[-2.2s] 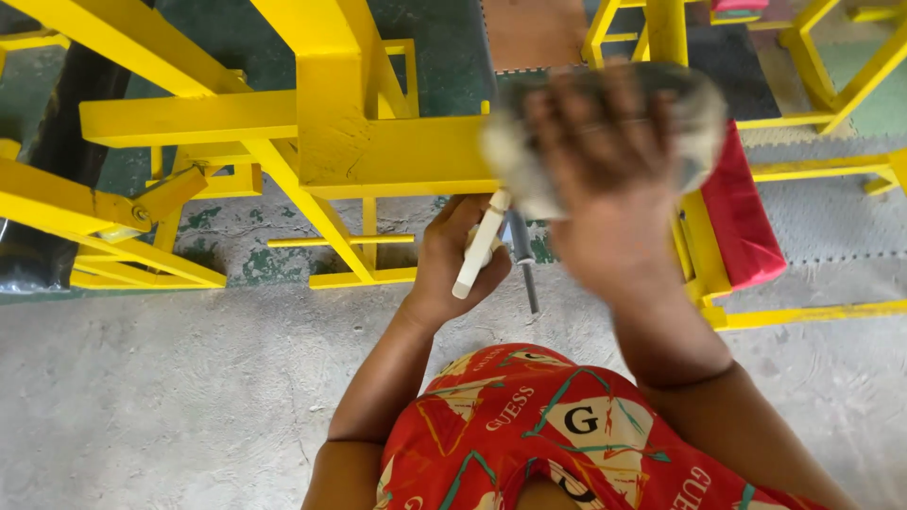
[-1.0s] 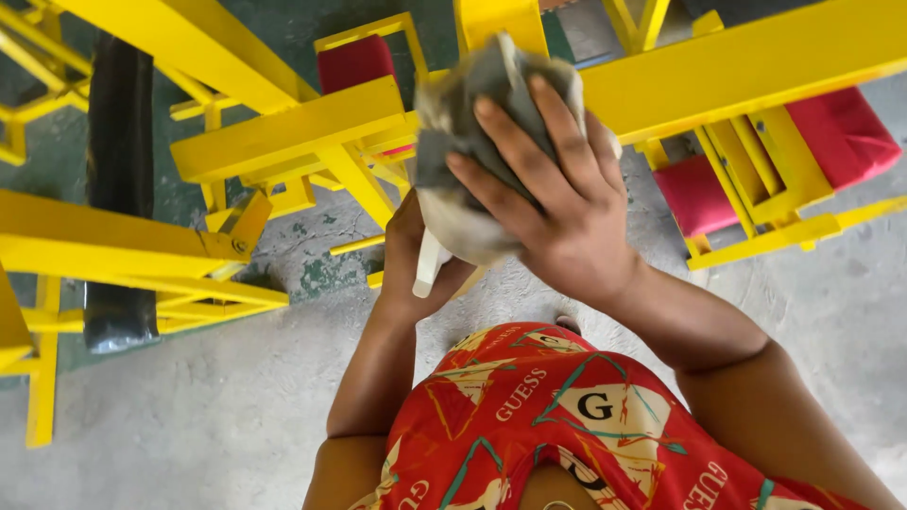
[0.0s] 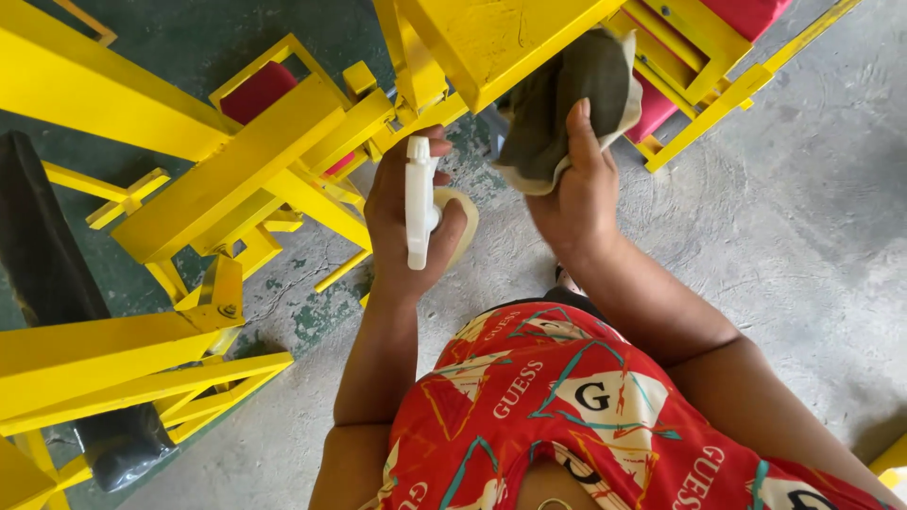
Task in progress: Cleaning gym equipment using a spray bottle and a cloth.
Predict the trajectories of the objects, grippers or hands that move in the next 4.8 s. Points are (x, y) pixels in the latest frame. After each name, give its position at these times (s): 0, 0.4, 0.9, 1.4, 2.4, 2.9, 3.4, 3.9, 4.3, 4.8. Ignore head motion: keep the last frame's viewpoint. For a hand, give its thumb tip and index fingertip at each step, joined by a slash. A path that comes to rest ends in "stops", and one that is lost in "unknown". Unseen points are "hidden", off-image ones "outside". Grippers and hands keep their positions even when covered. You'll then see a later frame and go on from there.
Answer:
white spray bottle: (429, 213) (421, 207) (423, 224) (519, 204) (643, 83) (674, 51) (721, 16) (699, 31) (638, 77) (586, 117)
grey-green and beige cloth: (570, 108) (608, 29) (575, 64) (687, 4) outside outside outside outside outside (640, 45)
left hand: (454, 201)/(438, 139) (444, 194)/(431, 135) (443, 215)/(434, 157) (533, 194)/(530, 122) (660, 77)/(643, 2) (696, 45)/outside (731, 23)/outside (701, 37)/outside (650, 72)/(639, 8) (605, 108)/(595, 43)
right hand: (568, 125)/(598, 79) (557, 67)/(606, 20) (559, 86)/(586, 4) (656, 23)/outside outside outside outside outside outside outside

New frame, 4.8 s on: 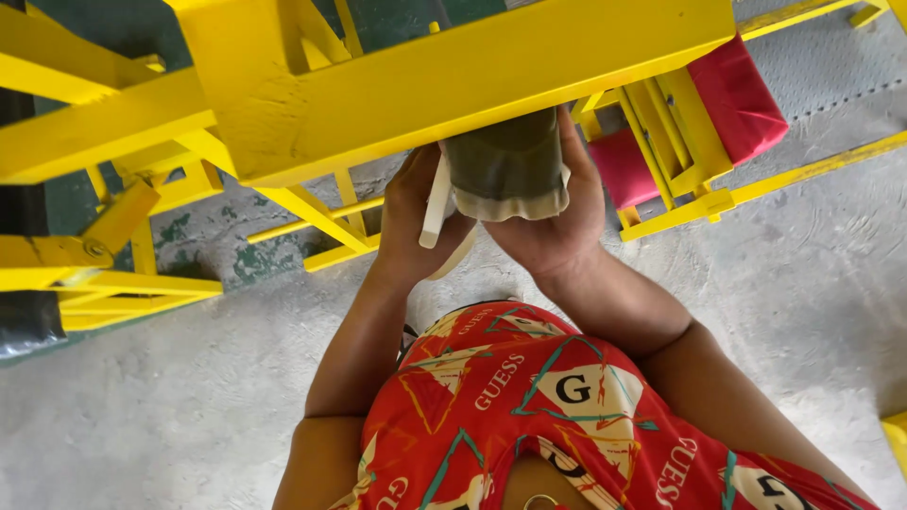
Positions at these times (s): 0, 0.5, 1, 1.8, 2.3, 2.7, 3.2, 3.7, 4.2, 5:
white spray bottle: (439, 210) (351, 224) (277, 247) (245, 241) (256, 220) (269, 228) (219, 194) (242, 191) (273, 196) (417, 241)
grey-green and beige cloth: (506, 163) (517, 145) (492, 171) (299, 182) (493, 220) (277, 131) (266, 84) (308, 91) (417, 104) (399, 111)
left hand: (467, 206)/(463, 144) (377, 211)/(361, 157) (308, 237)/(285, 183) (273, 237)/(254, 184) (288, 219)/(255, 155) (306, 224)/(272, 161) (257, 200)/(225, 129) (275, 203)/(266, 139) (302, 208)/(300, 140) (444, 217)/(413, 152)
right hand: (576, 107)/(522, 75) (579, 110)/(535, 63) (537, 156)/(502, 101) (366, 169)/(311, 132) (471, 318)/(485, 203) (283, 180)/(252, 105) (272, 130)/(245, 51) (317, 177)/(276, 85) (394, 149)/(385, 80) (411, 153)/(417, 103)

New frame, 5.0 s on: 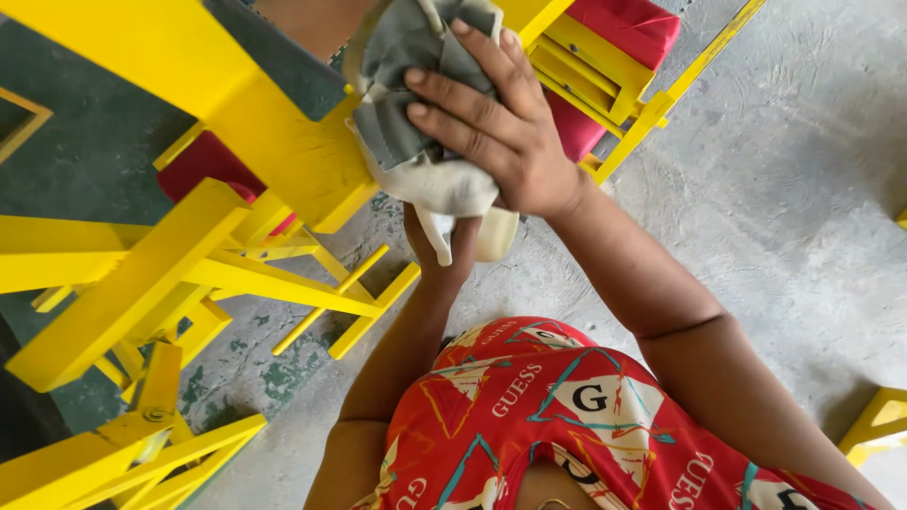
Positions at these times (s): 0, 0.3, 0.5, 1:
white spray bottle: (461, 235) (485, 185) (494, 158) (516, 95)
grey-green and beige cloth: (422, 106) (565, 6) (541, 18) outside
left hand: (474, 203)/(421, 163) (512, 165)/(473, 119) (525, 142)/(491, 99) (532, 62)/(515, 48)
right hand: (443, 140)/(438, 88) (541, 60)/outside (523, 85)/outside outside

